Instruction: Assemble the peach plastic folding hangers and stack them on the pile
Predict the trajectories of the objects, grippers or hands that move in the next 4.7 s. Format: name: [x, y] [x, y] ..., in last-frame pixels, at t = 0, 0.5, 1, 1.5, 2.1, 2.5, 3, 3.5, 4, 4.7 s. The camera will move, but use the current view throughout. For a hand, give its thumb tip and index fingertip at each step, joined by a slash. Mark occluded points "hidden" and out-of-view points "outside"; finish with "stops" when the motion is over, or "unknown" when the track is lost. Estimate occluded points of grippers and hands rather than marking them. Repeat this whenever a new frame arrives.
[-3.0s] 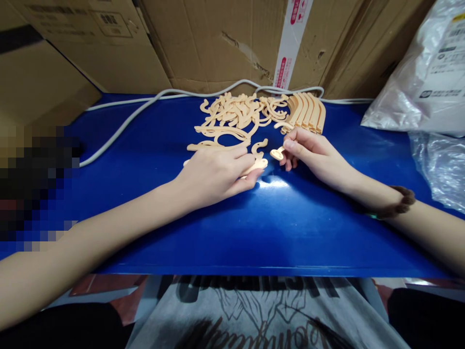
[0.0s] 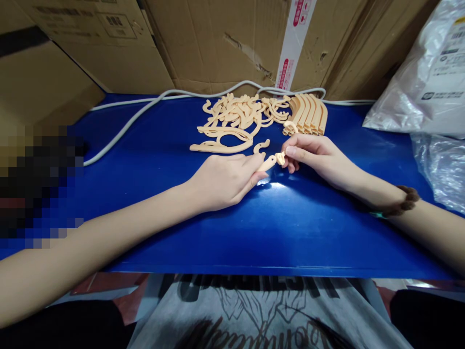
peach plastic hanger arm: [263, 167] [264, 169] [265, 172] [264, 172] [265, 175] [267, 174] [263, 174] [249, 170] [227, 183] [227, 181]
large peach hanger hook: [291, 134] [294, 135] [294, 134] [297, 133] [299, 139] [300, 139] [298, 137] [276, 115] [256, 118] [255, 122]
peach plastic hanger arm: hidden hidden hidden hidden hidden hidden hidden [324, 117] [324, 115] [337, 100]
left hand: [267, 171]/[258, 166] [268, 173]/[257, 169] [268, 176]/[257, 167] [269, 176]/[251, 175] [272, 179]/[257, 174] [270, 178]/[257, 173] [263, 175]/[263, 168] [264, 169]/[260, 160] [258, 155]/[251, 157] [257, 155]/[250, 156]
right hand: [283, 150]/[283, 162] [282, 154]/[283, 169] [280, 157]/[282, 168] [280, 157]/[285, 167] [281, 161]/[293, 175] [283, 162]/[294, 177] [277, 162]/[287, 176] [322, 107]/[324, 96] [318, 125]/[330, 111] [335, 117]/[345, 98]

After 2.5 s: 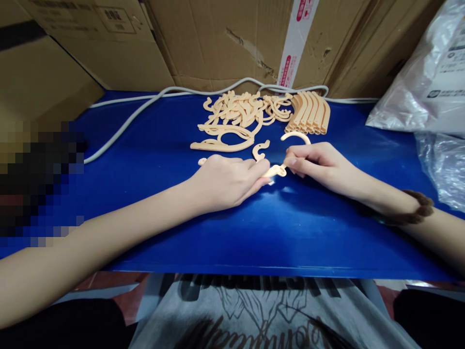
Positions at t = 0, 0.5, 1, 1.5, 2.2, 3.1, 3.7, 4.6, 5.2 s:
peach plastic hanger arm: [269, 174] [265, 173] [250, 169] [228, 182] [229, 180] [228, 180] [227, 181] [228, 184] [226, 187]
large peach hanger hook: [303, 138] [302, 136] [279, 113] [259, 115] [257, 120] [258, 121] [259, 122] [266, 131] [271, 134]
peach plastic hanger arm: hidden hidden [328, 115] [327, 113] [340, 98] [294, 126] [291, 158] [293, 170] [294, 170]
left hand: [272, 177]/[259, 172] [265, 174]/[265, 167] [266, 168]/[262, 159] [260, 154]/[253, 156] [258, 154]/[252, 155] [258, 153]/[255, 152] [258, 150]/[265, 148] [265, 156]/[273, 155] [266, 162]/[275, 160]
right hand: [285, 161]/[296, 177] [280, 161]/[289, 175] [326, 105]/[328, 93] [321, 124]/[333, 109] [338, 116]/[349, 96] [293, 138]/[291, 132] [281, 159]/[280, 160] [274, 172]/[278, 169] [274, 171]/[285, 171]

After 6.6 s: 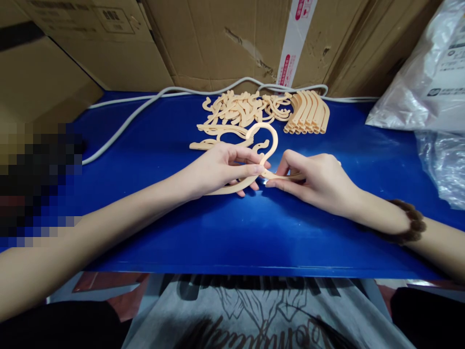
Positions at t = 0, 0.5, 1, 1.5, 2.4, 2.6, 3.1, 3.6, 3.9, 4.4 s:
peach plastic hanger arm: [227, 190] [228, 189] [231, 192] [235, 197] [231, 195] [230, 193] [226, 194] [227, 192] [228, 190] [232, 193]
large peach hanger hook: [273, 133] [276, 135] [284, 142] [285, 150] [283, 137] [280, 135] [278, 141] [273, 133] [274, 130] [282, 141]
peach plastic hanger arm: [296, 177] [294, 176] [297, 178] [300, 184] [290, 172] [288, 171] [288, 175] [296, 174] [297, 174] [296, 179]
left hand: [266, 171]/[268, 174] [266, 170]/[267, 175] [268, 179]/[277, 183] [272, 191]/[284, 189] [273, 173]/[281, 168] [271, 170]/[281, 163] [271, 175]/[269, 170] [274, 173]/[264, 165] [270, 170]/[263, 165] [272, 180]/[268, 176]
right hand: [268, 180]/[285, 179] [275, 180]/[285, 177] [274, 190]/[283, 182] [278, 197]/[285, 192] [276, 176]/[287, 174] [278, 171]/[287, 172] [274, 179]/[284, 176] [273, 179]/[283, 178] [271, 178]/[283, 177] [277, 189]/[290, 183]

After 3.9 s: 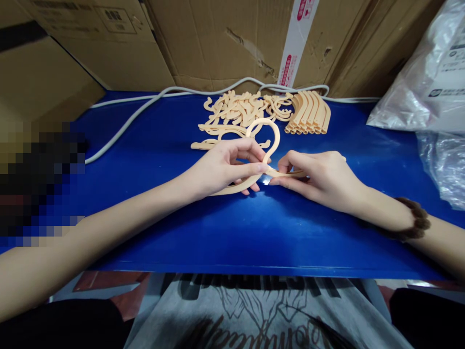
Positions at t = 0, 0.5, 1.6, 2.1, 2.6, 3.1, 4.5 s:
large peach hanger hook: [275, 130] [283, 142] [290, 144] [288, 145] [284, 139] [283, 132] [282, 134]
left hand: [272, 170]/[264, 165] [273, 180]/[270, 176] [270, 184]/[273, 182] [272, 181]/[271, 181] [271, 177]/[269, 175] [274, 169]/[270, 168] [275, 174]/[266, 172]
right hand: [273, 179]/[284, 178] [278, 190]/[291, 183] [281, 190]/[294, 184] [279, 193]/[291, 186] [279, 181]/[290, 179] [282, 178]/[293, 175] [282, 175]/[291, 175]

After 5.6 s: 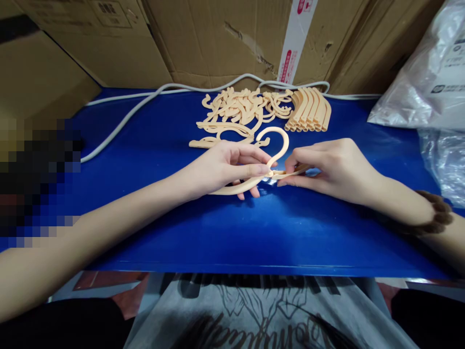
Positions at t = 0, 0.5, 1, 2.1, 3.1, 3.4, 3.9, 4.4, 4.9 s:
peach plastic hanger arm: [230, 190] [230, 191] [231, 191] [232, 192] [242, 185] [242, 184] [229, 175] [245, 172] [245, 174]
large peach hanger hook: [285, 137] [284, 139] [285, 137] [285, 139] [279, 127] [280, 126] [278, 133] [272, 137] [269, 138]
peach plastic hanger arm: [302, 170] [301, 172] [302, 171] [302, 171] [300, 170] [299, 169] [296, 167] [292, 159] [290, 156]
left hand: [271, 172]/[275, 170] [273, 174]/[275, 173] [272, 174]/[271, 172] [274, 180]/[272, 175] [270, 166]/[267, 165] [268, 165]/[268, 165] [260, 164]/[260, 159] [261, 170]/[253, 165] [260, 171]/[254, 166]
right hand: [279, 183]/[291, 178] [279, 187]/[291, 180] [277, 188]/[290, 181] [275, 197]/[286, 186] [270, 181]/[283, 179] [267, 181]/[284, 179] [271, 174]/[285, 170] [271, 173]/[286, 158] [271, 175]/[277, 154]

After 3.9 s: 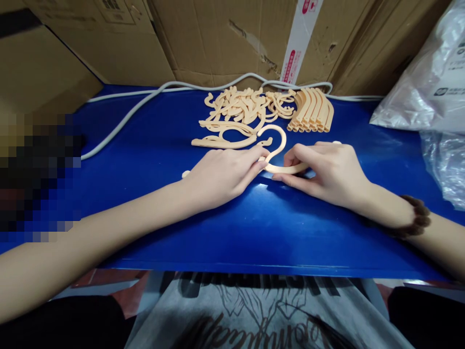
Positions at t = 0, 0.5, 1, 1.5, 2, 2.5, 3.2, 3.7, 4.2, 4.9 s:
peach plastic hanger arm: [231, 174] [248, 172] [248, 174] [248, 174] [250, 174] [270, 179] [282, 170] [278, 171] [272, 177] [276, 173]
large peach hanger hook: [282, 134] [275, 137] [272, 138] [273, 139] [271, 138] [276, 131] [286, 140] [280, 145] [291, 142] [293, 144]
peach plastic hanger arm: [299, 168] [295, 160] [293, 157] [285, 138] [276, 136] [284, 129] [288, 133] [286, 140] [297, 137] [303, 137]
small peach hook clip: [264, 143] [264, 143] [264, 143] [264, 143] [264, 143] [264, 143] [257, 154] [255, 164] [253, 174] [257, 151]
left hand: [263, 165]/[263, 159] [264, 170]/[256, 164] [263, 171]/[256, 166] [265, 172]/[255, 168] [266, 173]/[257, 166] [268, 181]/[259, 174] [269, 177]/[258, 168] [257, 170]/[246, 166] [264, 180]/[264, 169] [259, 154]/[254, 161]
right hand: [274, 175]/[288, 170] [274, 173]/[289, 159] [274, 175]/[280, 155] [273, 174]/[277, 153] [277, 176]/[266, 149] [282, 152]/[284, 151] [305, 141]/[295, 144] [293, 142]/[294, 144] [273, 182]/[276, 178] [277, 177]/[278, 171]

